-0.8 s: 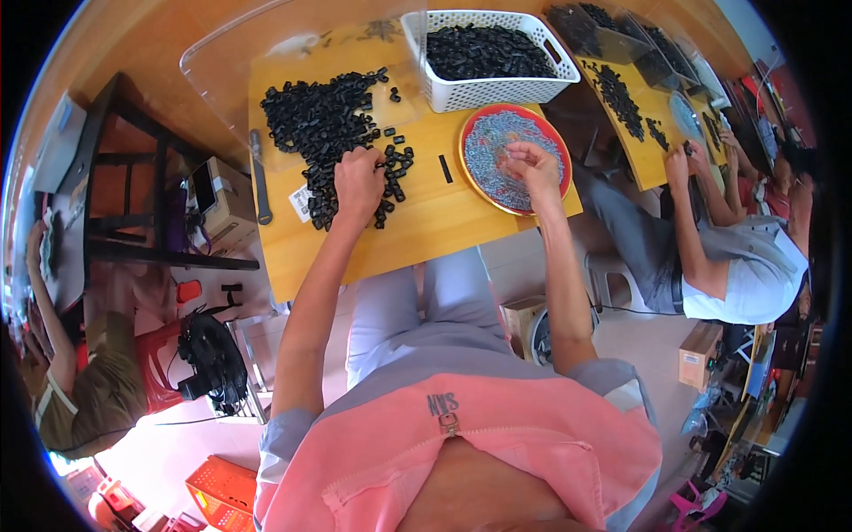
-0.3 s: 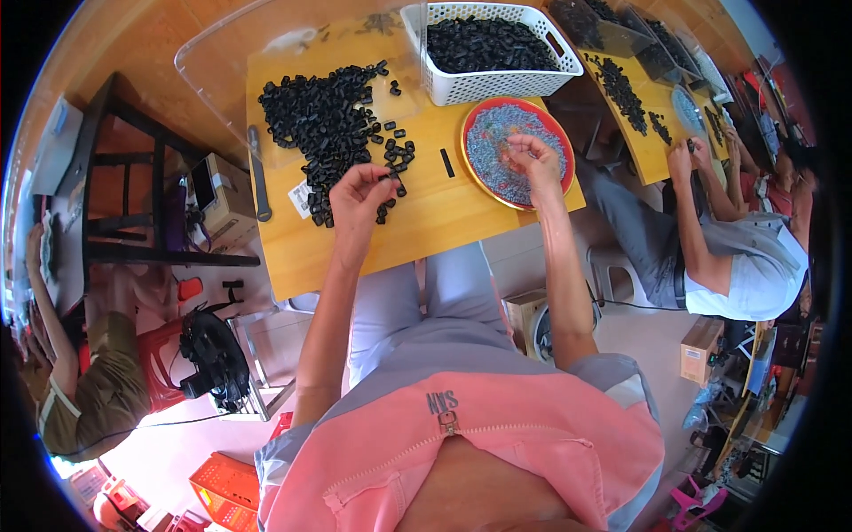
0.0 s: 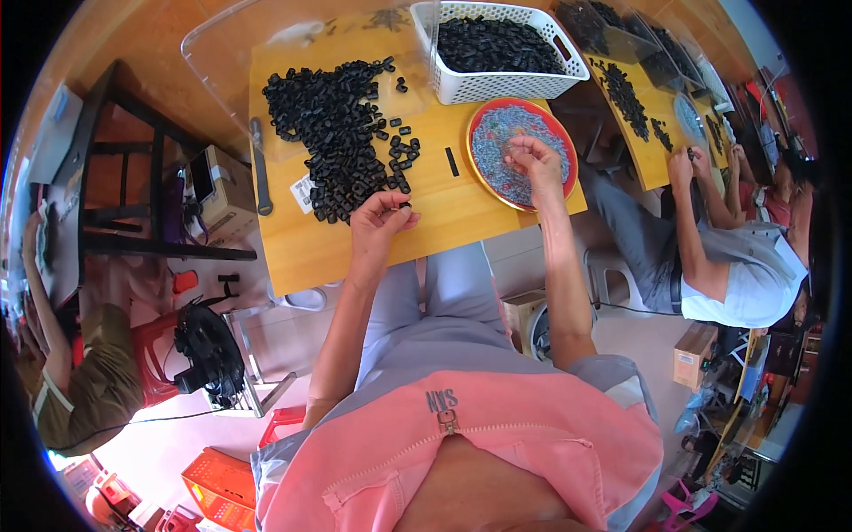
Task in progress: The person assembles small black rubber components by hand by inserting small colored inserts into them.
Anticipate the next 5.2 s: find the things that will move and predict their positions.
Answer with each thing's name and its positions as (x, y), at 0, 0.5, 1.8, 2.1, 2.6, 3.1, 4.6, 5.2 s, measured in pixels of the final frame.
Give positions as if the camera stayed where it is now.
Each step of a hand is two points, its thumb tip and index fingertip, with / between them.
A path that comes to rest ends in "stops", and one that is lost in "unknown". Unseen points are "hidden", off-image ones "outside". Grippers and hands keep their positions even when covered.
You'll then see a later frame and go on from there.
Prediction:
small black rubber component: (405, 205) (401, 208) hidden (411, 213) (418, 218) (399, 223) (397, 226) (389, 219)
small black rubber component: hidden hidden hidden hidden hidden hidden (404, 150) (436, 194)
tiny blue-gray insert: hidden hidden (509, 148) (494, 157) (423, 215) hidden hidden hidden
right hand: (513, 151)/(512, 141) (512, 153)/(516, 144) (516, 153)/(518, 142) (500, 158)/(499, 152) (427, 216)/(427, 212) (409, 180)/(408, 177) (403, 152)/(398, 144) (441, 196)/(435, 183)

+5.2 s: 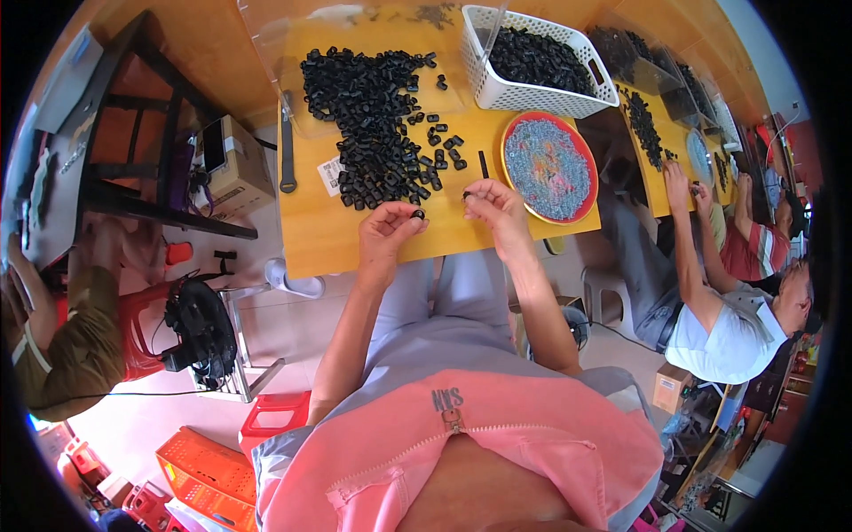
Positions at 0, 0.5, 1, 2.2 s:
small black rubber component: (418, 214) (439, 219) (449, 223) (461, 223)
small black rubber component: (467, 196) (447, 219) (453, 222) (464, 221)
left hand: (419, 220)/(414, 211) (436, 227)/(435, 214) (448, 230)/(448, 219) (454, 222)/(456, 221)
right hand: (472, 197)/(467, 184) (453, 221)/(453, 215) (461, 221)/(462, 221) (467, 230)/(470, 210)

